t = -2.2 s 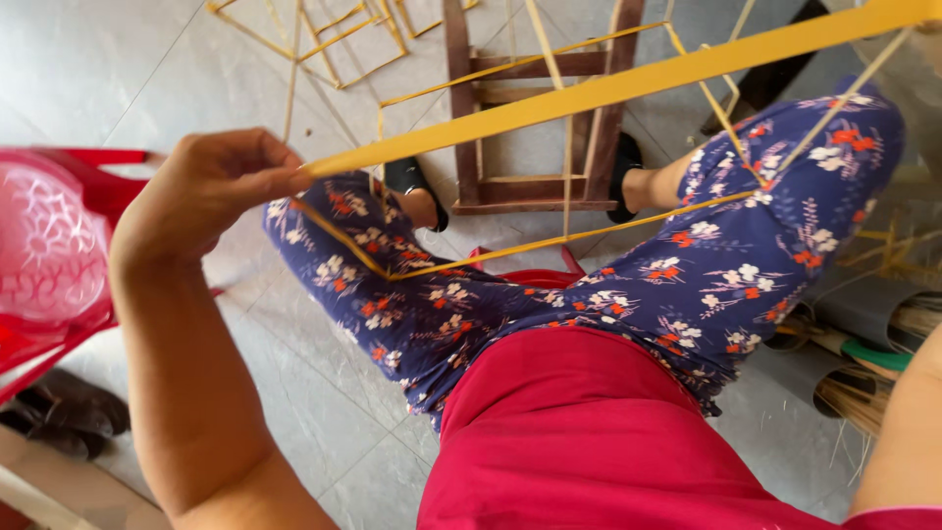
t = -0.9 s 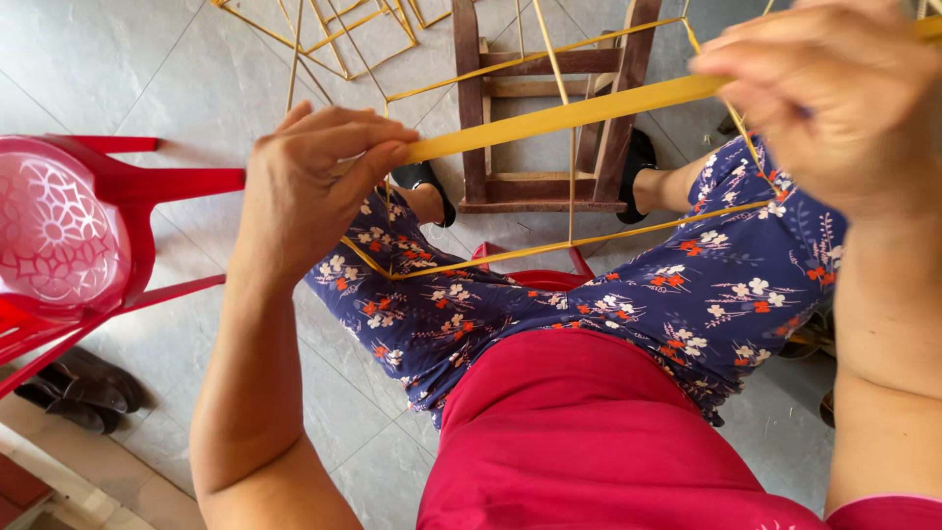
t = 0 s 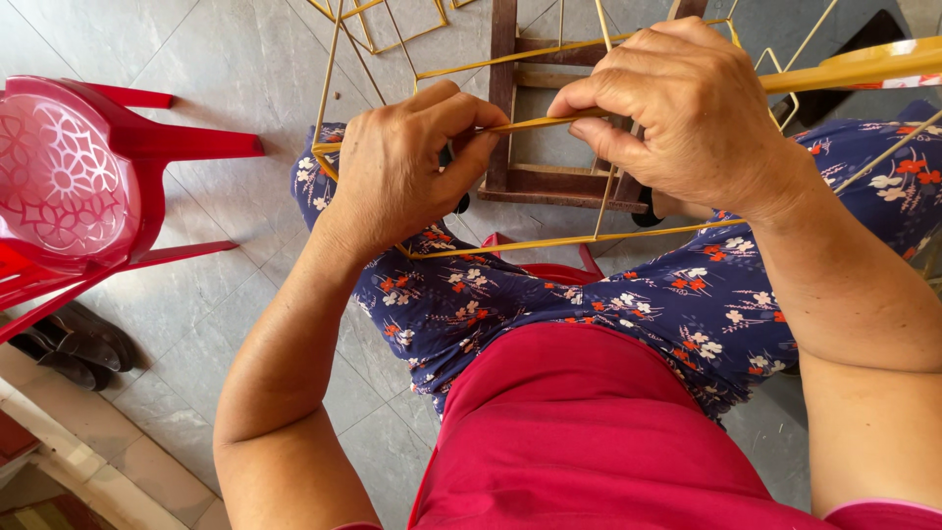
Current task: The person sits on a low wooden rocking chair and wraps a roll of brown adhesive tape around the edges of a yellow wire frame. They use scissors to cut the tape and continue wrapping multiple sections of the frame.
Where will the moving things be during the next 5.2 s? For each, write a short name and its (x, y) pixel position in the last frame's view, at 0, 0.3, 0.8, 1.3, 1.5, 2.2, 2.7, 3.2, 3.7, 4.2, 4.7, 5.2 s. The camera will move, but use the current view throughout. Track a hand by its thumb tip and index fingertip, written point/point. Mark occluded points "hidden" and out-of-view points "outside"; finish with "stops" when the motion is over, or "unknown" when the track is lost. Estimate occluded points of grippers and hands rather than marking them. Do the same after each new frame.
yellow wire frame: (589, 125) (588, 127) (597, 125) (617, 130) (613, 94) (586, 67) (632, 134) (664, 273) (652, 298) (632, 289) (623, 294) (626, 306)
roll of brown adhesive tape: (883, 66) (883, 66) (883, 66) (915, 78) (922, 57) hidden hidden (609, 353) (534, 464) (789, 461) outside outside
left hand: (496, 135)/(497, 121) (501, 123)/(497, 128) (474, 138)/(431, 142) (593, 145)/(638, 73) (781, 115)/(865, 49) (938, 104)/(935, 89) (901, 372)/(903, 331) (507, 368)/(501, 353) (433, 341)/(432, 325) (436, 338)/(429, 325) (409, 333)/(405, 329) (413, 330)/(410, 331)
right hand: (574, 128)/(575, 113) (549, 116)/(553, 107) (564, 134)/(567, 111) (927, 54)/(931, 43) outside (921, 26)/(911, 28) (834, 167)/(860, 152) (630, 300)/(675, 284) (554, 408)/(570, 371) (768, 482)/(749, 394) outside (936, 274)/outside

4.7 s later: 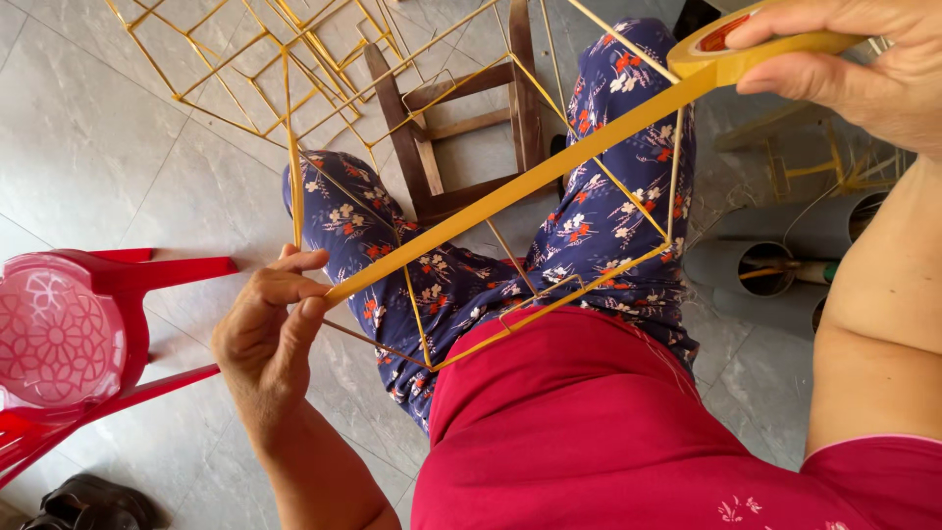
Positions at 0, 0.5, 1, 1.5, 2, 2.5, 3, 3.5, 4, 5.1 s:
yellow wire frame: (486, 191) (485, 195) (480, 186) (471, 167) (490, 158) (470, 171) (402, 153) (399, 98) (418, 83) (442, 103)
roll of brown adhesive tape: (758, 44) (727, 68) (628, 107) (634, 104) (678, 88) (702, 68) (492, 135) (360, 76) (270, 161) (270, 171)
left hand: (319, 293)/(321, 298) (323, 291)/(316, 288) (449, 234)/(432, 229) (447, 230)/(439, 215) (632, 134)/(638, 86) (665, 135)/(667, 99) (479, 245)/(425, 238) (261, 123)/(263, 110) (169, 199)/(190, 201) (237, 207)/(251, 195)
right hand: (757, 82)/(750, 45) (709, 71)/(709, 41) (622, 136)/(614, 102) (661, 106)/(631, 79) (688, 105)/(658, 19) (663, 83)/(664, 64) (494, 121)/(496, 98) (392, 66)/(414, 39) (328, 172)/(337, 129) (351, 190)/(310, 147)

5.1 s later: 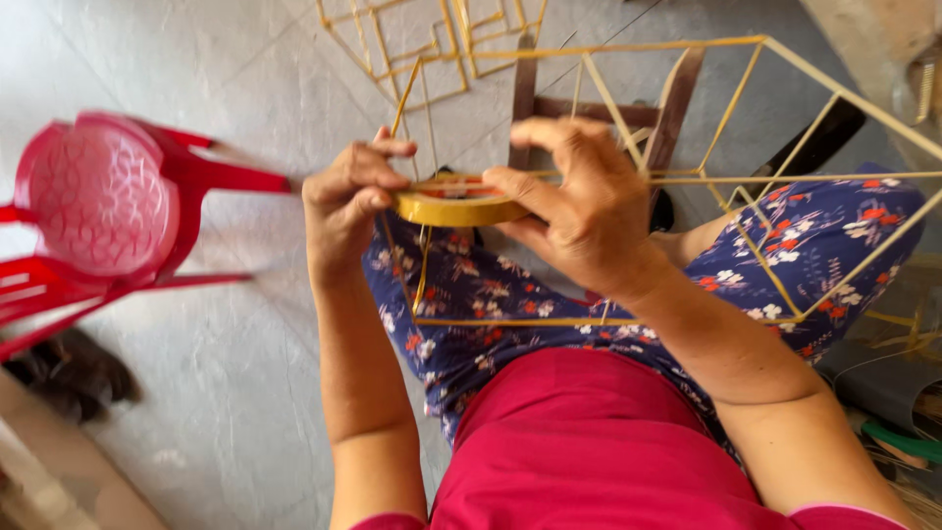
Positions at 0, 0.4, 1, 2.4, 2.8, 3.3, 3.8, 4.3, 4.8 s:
yellow wire frame: (640, 184) (610, 166) (644, 182) (607, 174) (613, 176) (611, 177) (624, 171) (610, 171) (684, 205)
roll of brown adhesive tape: (459, 199) (597, 234) outside (830, 169) (806, 157) (789, 149) (839, 160) (911, 141) outside
left hand: (387, 198)/(397, 185) (394, 206)/(395, 187) (375, 190)/(368, 193) (568, 157)/(581, 140) (590, 152)/(557, 149) (504, 153)/(496, 136) (784, 162)/(821, 130) (874, 162)/(862, 145) outside/(934, 360)
right hand: (506, 225)/(497, 181) (627, 323)/(620, 232) outside (603, 154)/(601, 128) (710, 146)/(695, 115) (793, 126)/(781, 100) (918, 163)/(891, 138) (882, 132)/(894, 126) outside

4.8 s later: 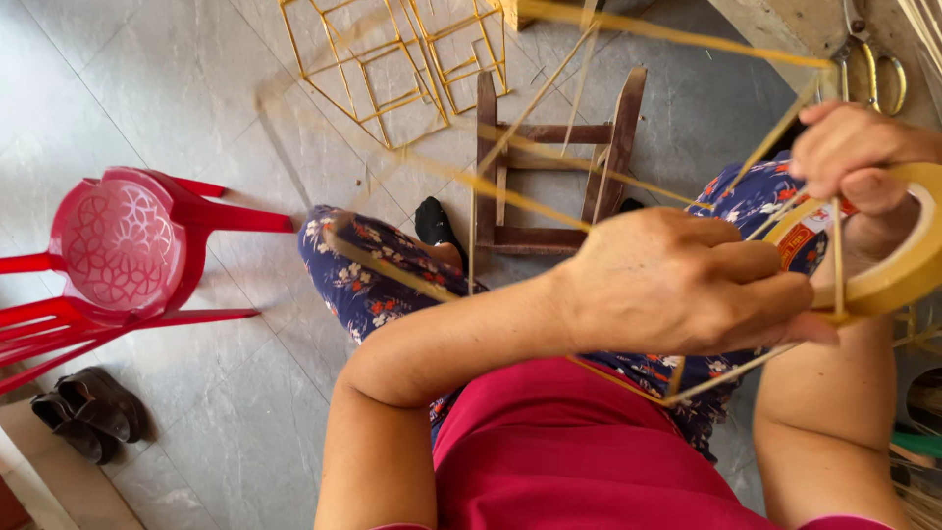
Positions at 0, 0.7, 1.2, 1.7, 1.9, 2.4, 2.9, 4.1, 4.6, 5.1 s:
yellow wire frame: (574, 191) (584, 260) (531, 283) (547, 265) (555, 253) (555, 260) (551, 266) (569, 231) (646, 195) (625, 203)
roll of brown adhesive tape: (861, 243) (504, 354) (541, 425) (938, 263) (921, 228) (840, 217) (791, 252) (814, 225) (831, 220) (831, 220)
metal scissors: (861, 44) (861, 44) (861, 44) (861, 44) (861, 44) (861, 44) (861, 44) hidden hidden (866, 120)
left hand: (818, 343)/(762, 295) (434, 338)/(438, 326) (423, 363)/(422, 329) (413, 347)/(397, 341) (409, 337)/(395, 341) (406, 324)/(404, 319) (537, 311)/(517, 313) (741, 249)/(737, 246) (797, 259)/(772, 256) (826, 220)/(717, 195)
right hand: (833, 171)/(805, 174) (519, 310)/(565, 323) outside/(561, 455) (863, 288)/(893, 275) (870, 278)/(908, 261) (837, 251)/(855, 222) (603, 291)/(602, 275) (875, 189)/(827, 178) unknown

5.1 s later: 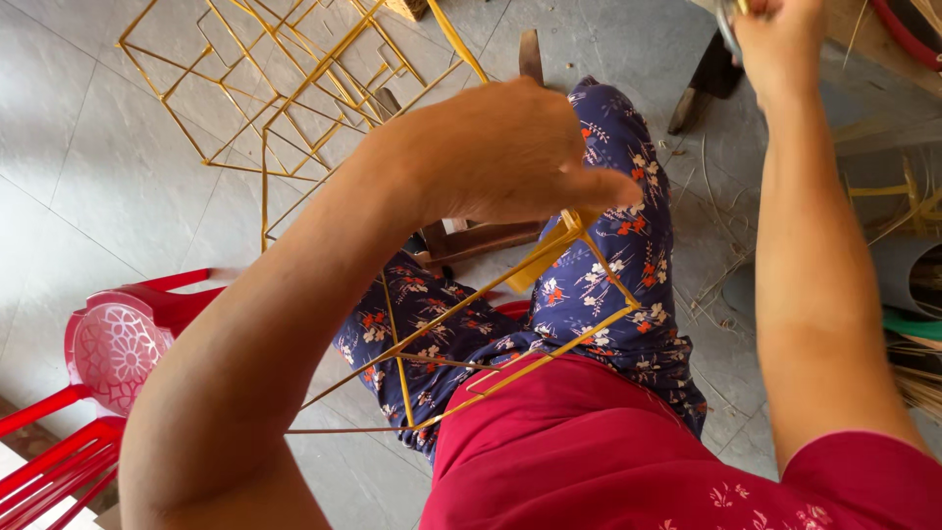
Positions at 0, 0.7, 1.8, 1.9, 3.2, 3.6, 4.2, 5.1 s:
yellow wire frame: (434, 243) (434, 260) (418, 315) (409, 313) (397, 274) (389, 287) (393, 312) (352, 390)
roll of brown adhesive tape: (548, 253) (703, 144) hidden hidden (30, 330) hidden hidden (483, 394)
metal scissors: (730, 22) (738, 320) (667, 197) (610, 189) (729, 237) (646, 327) (707, 316) (627, 407)
left hand: (618, 203)/(528, 199) (629, 231)/(656, 181) unknown
right hand: (733, 16)/outside (722, 372)/(699, 272) (585, 222)/(625, 189) (553, 215)/(580, 179) (686, 228)/(671, 222) (611, 338)/(600, 316) (648, 328)/(654, 304) (600, 445)/(559, 353)

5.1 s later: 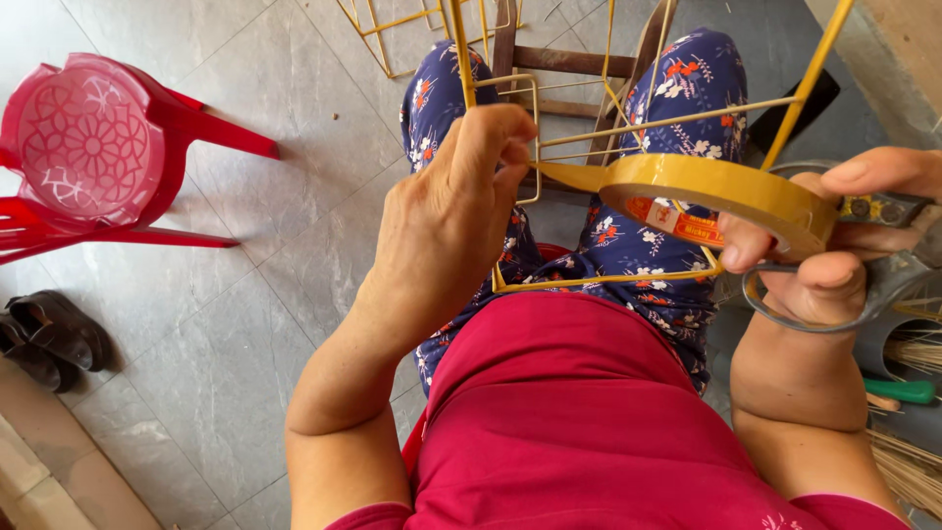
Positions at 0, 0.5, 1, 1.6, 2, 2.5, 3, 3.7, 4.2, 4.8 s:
yellow wire frame: (618, 132) (632, 116) (608, 128) (611, 114) (599, 124) (572, 134) (584, 143) (534, 133) (564, 121) (645, 90)
roll of brown adhesive tape: (714, 206) (726, 161) (909, 127) (869, 99) (839, 103) (811, 119) (903, 132) (857, 106) hidden hidden
metal scissors: (890, 243) (876, 182) outside outside outside (915, 177) outside (772, 256) (754, 191) (852, 83)
left hand: (515, 167)/(518, 129) (540, 126)/(541, 107) (558, 136)/(537, 128) (555, 122)/(557, 94) (623, 137)/(678, 77) (763, 107)/(777, 79) (850, 90)/(857, 87) (786, 78)/(818, 72) unknown
right hand: (838, 278)/(811, 188) (831, 208)/(829, 124) (931, 151)/(941, 108) (939, 119)/outside (920, 120)/outside (879, 135)/(880, 132) (882, 167)/outside (741, 316)/(726, 248) (725, 228)/(708, 184) (780, 73)/(822, 60)

